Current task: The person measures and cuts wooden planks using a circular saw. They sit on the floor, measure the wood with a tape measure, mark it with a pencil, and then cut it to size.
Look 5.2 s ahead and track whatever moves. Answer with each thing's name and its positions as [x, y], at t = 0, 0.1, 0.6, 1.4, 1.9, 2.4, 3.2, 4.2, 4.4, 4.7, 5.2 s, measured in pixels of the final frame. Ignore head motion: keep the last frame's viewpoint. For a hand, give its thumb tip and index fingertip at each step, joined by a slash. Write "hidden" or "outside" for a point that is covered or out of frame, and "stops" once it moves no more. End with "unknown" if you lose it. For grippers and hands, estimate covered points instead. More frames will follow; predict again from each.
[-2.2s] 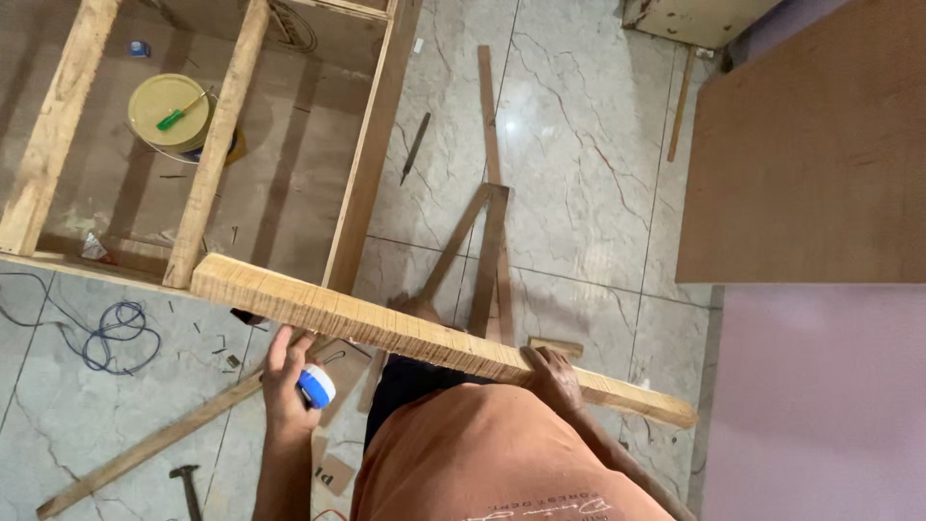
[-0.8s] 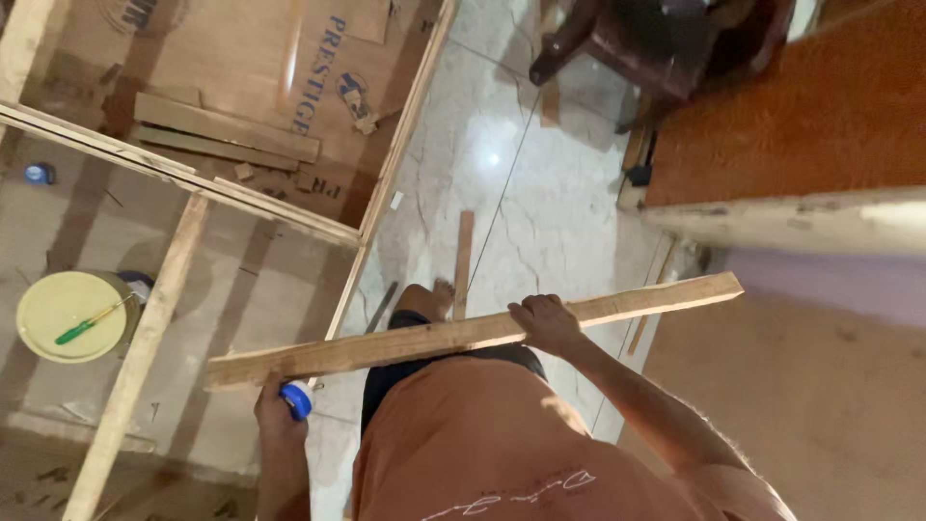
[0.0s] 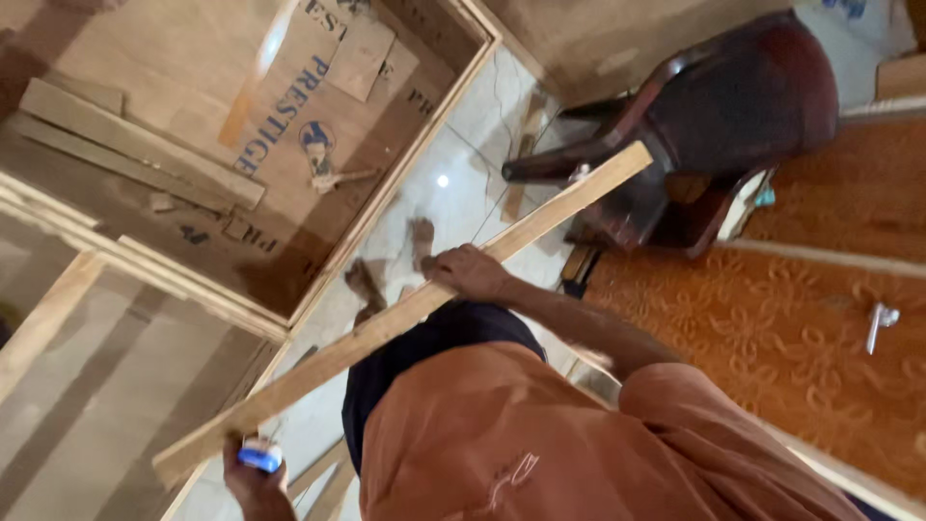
long wooden plank: [408, 313] [404, 297] [386, 217] [392, 193] [396, 199] [392, 197] [386, 204] [385, 232] [389, 239] [399, 229] [396, 228]
blue tape measure: [260, 457] [275, 445] [330, 334] [343, 311] [346, 296] [354, 278] [352, 288] [346, 308] [350, 316] stops
left hand: [214, 417]/[231, 413] [227, 411]/[244, 408] [285, 313]/[297, 304] [310, 303]/[321, 303] [305, 297]/[323, 298] [317, 276]/[333, 281] [316, 279]/[334, 286] [312, 292]/[327, 294] [318, 307]/[330, 306] stops
right hand: [441, 290]/[421, 279] [432, 267]/[411, 259] [389, 177]/[376, 177] [338, 179]/[350, 174] [368, 187]/[357, 186] [367, 190]/[353, 189] [375, 202]/[341, 200] [389, 182]/[373, 179] [400, 180]/[384, 179] stops

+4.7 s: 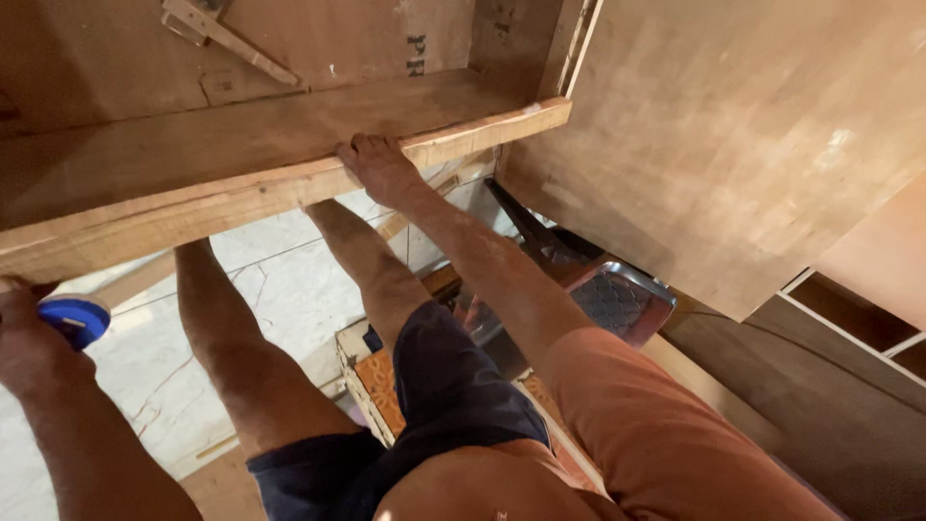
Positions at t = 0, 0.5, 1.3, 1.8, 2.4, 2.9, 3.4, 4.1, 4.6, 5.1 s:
long wooden plank: [260, 195] [257, 192] [246, 197] [268, 183] [304, 113] stops
blue tape measure: [72, 320] [62, 320] [61, 320] [58, 321] [309, 443] [288, 429] [256, 463] hidden hidden [257, 498]
left hand: outside/[17, 243] outside outside outside/[11, 241] [363, 421]/[334, 391] [329, 413]/[260, 397] [314, 437]/[237, 408] [344, 467]/[263, 429] [333, 476]/[268, 461] [292, 488]/[221, 463]
right hand: [350, 159]/[320, 134] [341, 163]/[309, 134] [346, 170]/[310, 136] [320, 176]/[280, 109] [280, 440]/[225, 374] [396, 373]/[363, 296] [531, 304]/[524, 248] [510, 320]/[495, 264] [525, 298]/[512, 210] [454, 519]/[415, 476]

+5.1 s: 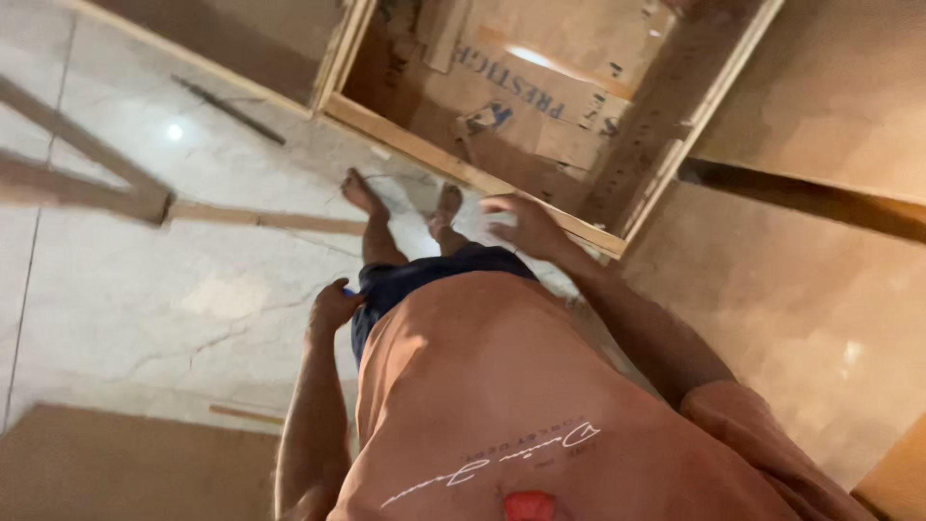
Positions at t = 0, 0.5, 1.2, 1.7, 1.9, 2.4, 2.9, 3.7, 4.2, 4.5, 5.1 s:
blue tape measure: [349, 292] [293, 266] [332, 295] [344, 291] [347, 295] [352, 298] [353, 298] [355, 299] stops
left hand: [373, 290]/[348, 268] [326, 272]/[303, 245] [363, 299]/[340, 274] [376, 297]/[350, 272] [382, 298]/[355, 272] [386, 299]/[357, 274] [382, 298]/[357, 274] [387, 299]/[360, 277] [383, 300]/[361, 279] [390, 300]/[365, 277] [392, 300]/[364, 277]
right hand: [479, 227]/[477, 202] outside [486, 271]/[479, 246] [560, 231]/[567, 212] [541, 225]/[547, 204] [548, 250]/[553, 230] [535, 252]/[540, 233] [539, 251]/[542, 231] [544, 241]/[548, 221] stops

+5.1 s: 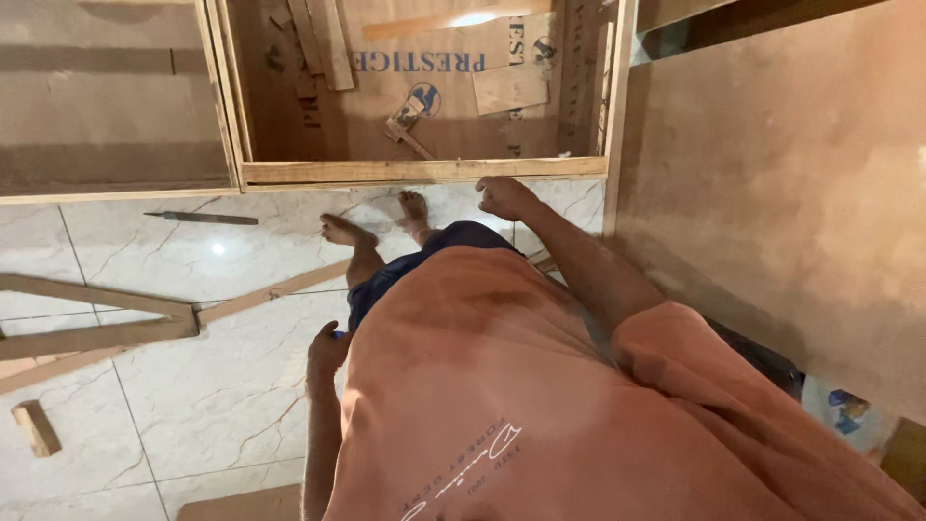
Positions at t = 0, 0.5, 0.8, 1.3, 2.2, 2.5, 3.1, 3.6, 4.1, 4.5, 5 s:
blue tape measure: [339, 334] [346, 338] [333, 334] [308, 360] [264, 402] [180, 455] outside outside outside outside outside
left hand: [364, 321]/[337, 310] [367, 325]/[344, 315] [353, 326]/[328, 312] [295, 335]/[276, 327] [252, 382]/[258, 388] [157, 433]/[167, 435] [100, 507]/[117, 505] outside outside outside outside
right hand: [466, 206]/[465, 184] [467, 210]/[466, 186] [437, 207]/[434, 182] [327, 208]/[327, 173] [123, 253]/[112, 233] outside outside outside outside outside outside

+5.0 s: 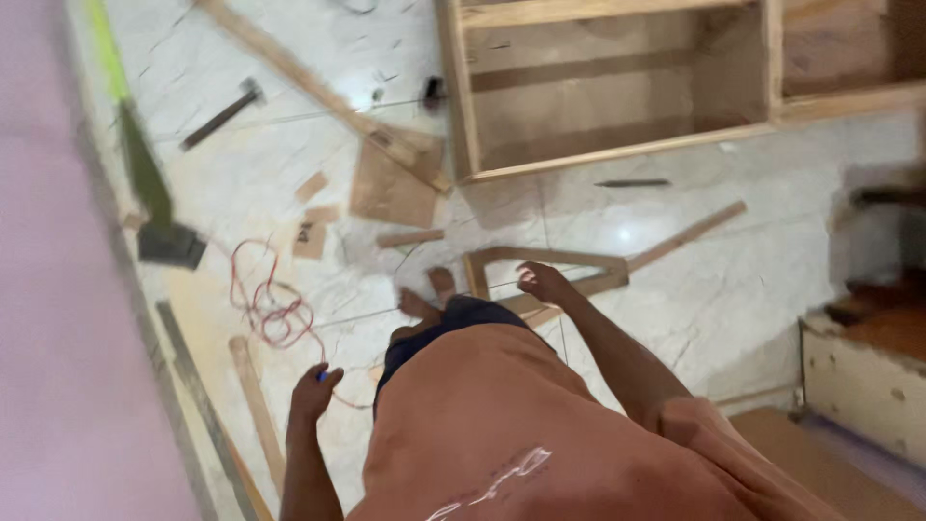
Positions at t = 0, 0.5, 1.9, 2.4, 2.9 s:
blue tape measure: [321, 376] [314, 339] [349, 281] [416, 246] hidden
left hand: [354, 361]/[330, 353] [346, 340]/[331, 322] [366, 296]/[366, 280] [425, 262]/[430, 240] [395, 247]/[407, 214]
right hand: [509, 284]/[509, 267] [549, 293]/[558, 283] [473, 371]/[478, 364] unknown

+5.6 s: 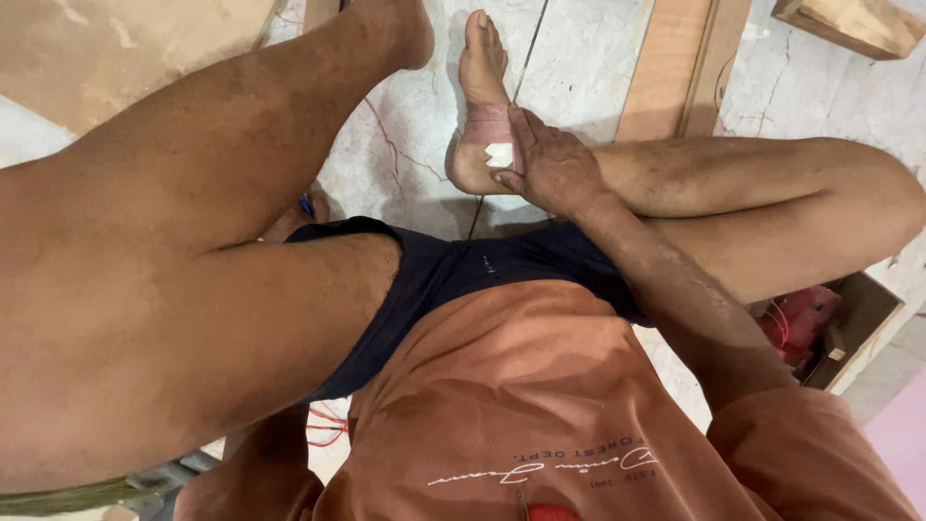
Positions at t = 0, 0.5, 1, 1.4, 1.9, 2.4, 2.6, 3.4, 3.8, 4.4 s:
long wooden plank with a black patch: outside outside outside outside outside outside outside [239, 65] [286, 79] [266, 44]
right hand: [498, 176]/[518, 106] [503, 194]/[508, 119] [506, 186]/[503, 115] [494, 178]/[498, 102] [489, 152]/[487, 97] [349, 46]/outside [418, 26]/outside [413, 149]/[380, 112] [417, 155]/[398, 122] outside

